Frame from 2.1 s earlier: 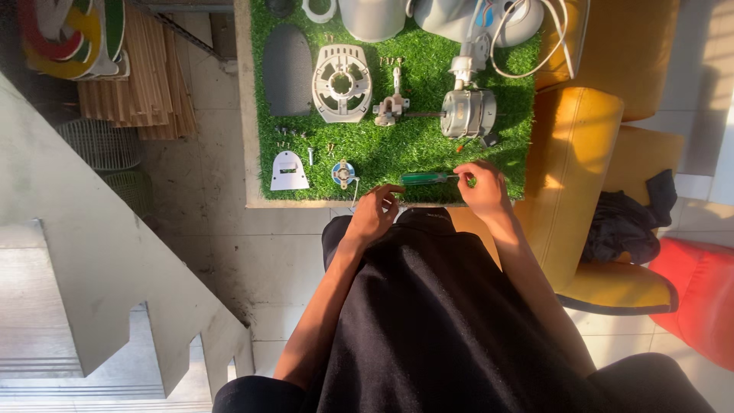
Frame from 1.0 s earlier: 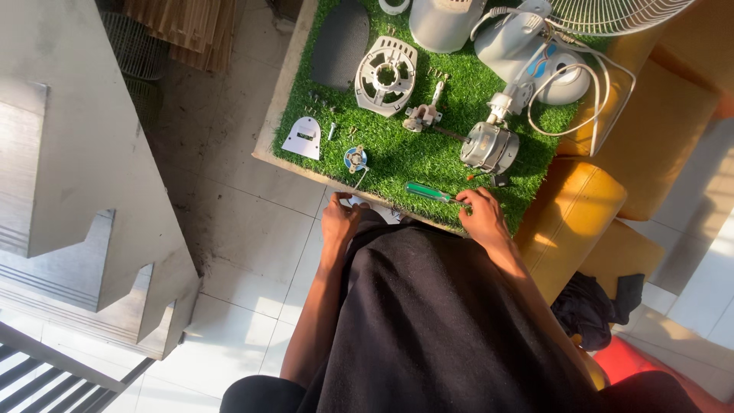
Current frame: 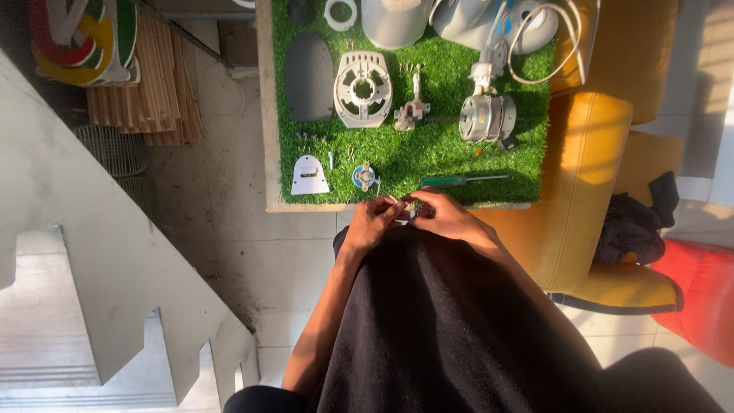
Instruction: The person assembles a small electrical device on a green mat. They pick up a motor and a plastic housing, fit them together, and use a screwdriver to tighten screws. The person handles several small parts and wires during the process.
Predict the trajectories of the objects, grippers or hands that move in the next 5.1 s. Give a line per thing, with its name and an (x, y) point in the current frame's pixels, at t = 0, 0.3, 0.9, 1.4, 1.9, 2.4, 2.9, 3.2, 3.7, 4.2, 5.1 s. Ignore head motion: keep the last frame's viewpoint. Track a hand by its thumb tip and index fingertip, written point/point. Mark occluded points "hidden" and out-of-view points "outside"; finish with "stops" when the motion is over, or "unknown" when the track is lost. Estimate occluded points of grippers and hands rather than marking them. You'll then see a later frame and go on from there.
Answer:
round blue plastic dial: (364, 177) (364, 177) (364, 177) (364, 177) (370, 169) (383, 173) (394, 165) (399, 164) (405, 170) (414, 172) (369, 185)
small white switch with pull cord: (365, 177) (365, 177) (365, 177) (365, 177) (373, 173) (389, 179) (401, 168) (405, 168) (416, 180) (423, 188) (417, 170)
left hand: (399, 205)/(403, 210) (384, 197)/(386, 204) (375, 203)/(379, 207) (362, 184)/(352, 175) (362, 178)/(357, 175) (376, 180)/(377, 170) (394, 165)/(391, 158) (398, 162)/(398, 152) (392, 158)/(416, 155) (402, 159)/(421, 161) (368, 181)/(358, 167)
right hand: (418, 221)/(409, 203) (411, 222)/(411, 219) (462, 176)/(457, 168) (401, 188)/(390, 162) (374, 181)/(366, 165) (391, 188)/(383, 179) (406, 180)/(400, 171) (412, 176)/(404, 167) (426, 185)/(415, 175) (434, 191)/(425, 180) (421, 175)/(412, 165)

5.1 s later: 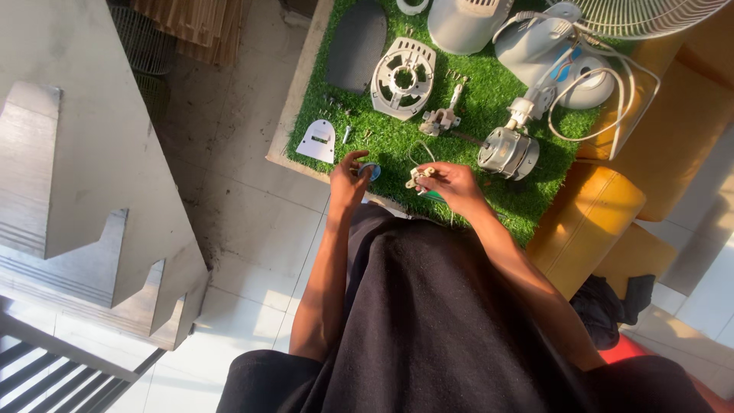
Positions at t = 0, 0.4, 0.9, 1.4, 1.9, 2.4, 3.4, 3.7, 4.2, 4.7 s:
round blue plastic dial: (369, 172) (361, 173) (369, 176) (372, 157) stops
small white switch with pull cord: (420, 178) (399, 177) (394, 176) (397, 164) (395, 162) (396, 159) (384, 157) stops
left hand: (370, 167)/(367, 152) (358, 168)/(354, 162) (361, 174)/(360, 168) (368, 160)/(363, 152) (362, 189)/(361, 175) (362, 190)/(363, 180) (400, 195)/(397, 198) (420, 199)/(431, 187) (454, 190)/(464, 179) (479, 184)/(484, 160)
right hand: (421, 181)/(417, 169) (395, 183)/(393, 170) (392, 181)/(389, 172) (393, 172)/(390, 160) (390, 171)/(392, 153) (395, 168)/(396, 147) (466, 206)/(467, 206) (495, 208)/(497, 202) (518, 218)/(517, 207) (537, 200)/(552, 175)

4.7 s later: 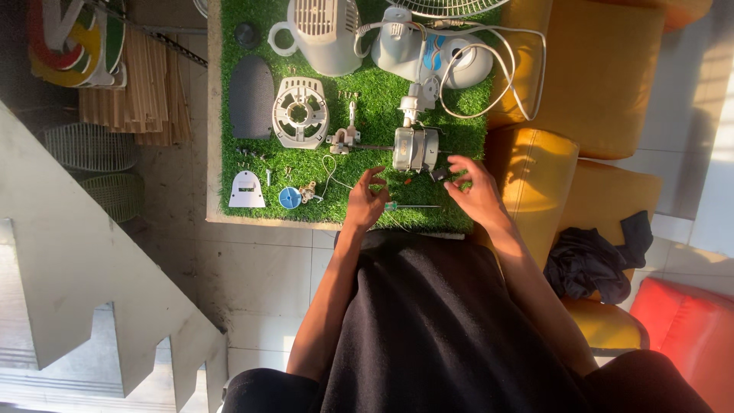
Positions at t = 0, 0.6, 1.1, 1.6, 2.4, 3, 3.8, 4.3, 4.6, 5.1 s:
metal fan motor: (416, 149) (416, 150) (418, 149) (413, 149) (415, 156) (391, 151) (391, 153) (395, 153) (397, 153) (401, 154)
left hand: (385, 191)/(382, 167) (409, 183)/(392, 154) (406, 182)/(397, 156) (408, 164)/(396, 156) (411, 165)/(386, 151) (377, 161)/(377, 148) (378, 161)/(374, 148) (383, 164)/(373, 148) (385, 163)/(375, 148) (386, 174)/(374, 152)
right hand: (444, 186)/(449, 159) (424, 172)/(425, 125) (431, 166)/(427, 124) (435, 154)/(416, 114) (462, 149)/(450, 129) (446, 174)/(435, 159) (455, 176)/(445, 155) (450, 180)/(437, 152) (439, 169)/(434, 135) (397, 181)/(401, 126)

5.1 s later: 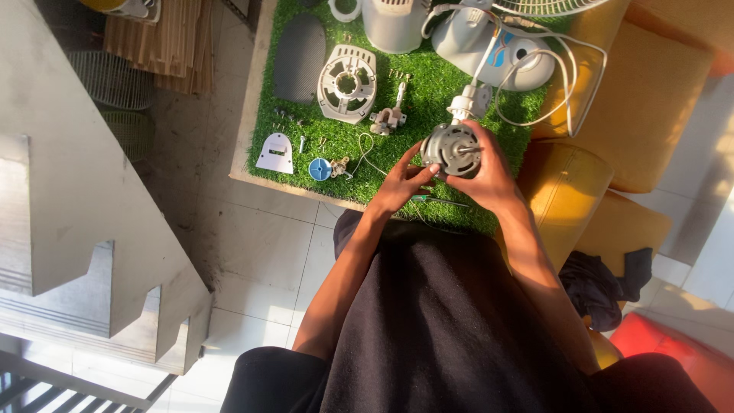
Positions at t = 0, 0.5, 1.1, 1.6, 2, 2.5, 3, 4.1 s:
metal fan motor: (452, 151) (464, 136) (465, 140) (459, 149) (459, 150) (457, 151) stops
white plastic oscillation gearbox: (389, 119) (389, 119) (398, 114) (402, 122) (410, 126) (417, 126) (420, 125) (404, 117)
left hand: (433, 168)/(421, 144) (388, 173)/(394, 167) (388, 135)/(395, 102) (390, 120)/(402, 111) (396, 121)/(401, 118) (407, 121)/(417, 114) (416, 138)/(415, 109) (403, 131)/(395, 102)
right hand: (445, 177)/(463, 122) (457, 165)/(471, 106) (456, 168)/(475, 108) (447, 177)/(471, 119) (445, 177)/(471, 118) (444, 180)/(469, 122) stops

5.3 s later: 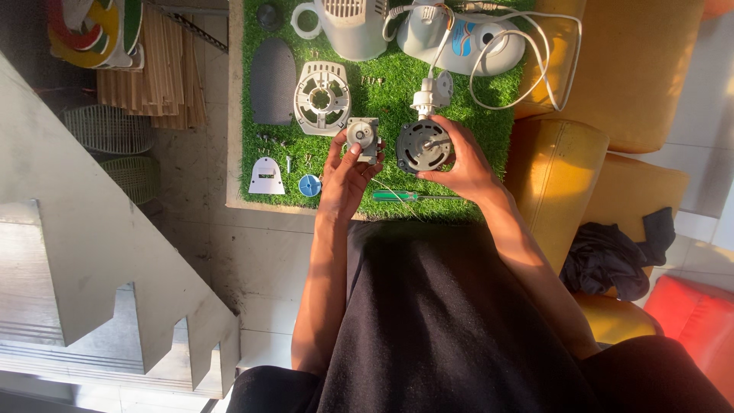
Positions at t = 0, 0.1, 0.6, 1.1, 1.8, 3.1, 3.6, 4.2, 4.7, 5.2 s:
metal fan motor: (423, 147) (424, 147) (422, 148) (423, 147) (457, 147) (455, 151) (446, 153) (441, 154) stops
white plastic oscillation gearbox: (364, 137) (365, 137) (367, 138) (369, 138) (363, 151) (376, 146) (421, 150) (386, 131) (412, 142) (420, 125)
left hand: (355, 146)/(355, 130) (356, 146)/(356, 131) (357, 148)/(359, 128) (358, 148)/(364, 129) (354, 158)/(362, 143) (371, 155)/(369, 136) (412, 161)/(416, 139) (368, 137)/(397, 137) (405, 155)/(405, 112) (400, 119)/(419, 102)
right hand: (419, 179)/(431, 117) (420, 178)/(431, 116) (420, 179)/(431, 118) (419, 180)/(429, 117) (449, 172)/(464, 119) (437, 174)/(457, 121) (421, 174)/(442, 131) (427, 179)/(449, 123) stops

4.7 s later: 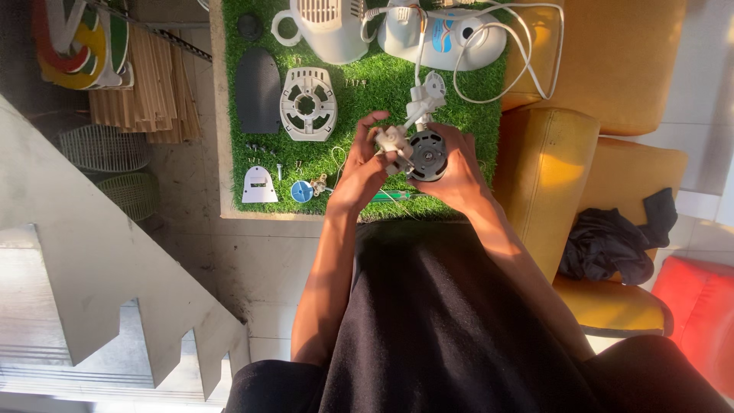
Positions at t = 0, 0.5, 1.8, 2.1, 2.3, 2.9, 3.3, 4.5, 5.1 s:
white plastic oscillation gearbox: (395, 145) (402, 126) (401, 127) (408, 127) (414, 133) (419, 163) stops
left hand: (388, 158)/(386, 115) (381, 123)/(399, 104) (394, 136)/(396, 104) (406, 147)/(399, 99) (412, 152)/(409, 106) (402, 170)/(419, 163) (435, 185)/(412, 170) (417, 189)/(412, 134) (408, 190)/(411, 146)
right hand: (413, 184)/(429, 126) (413, 184)/(430, 125) (414, 181)/(431, 125) (412, 184)/(431, 127) (411, 186)/(431, 127) (412, 194)/(424, 137) stops

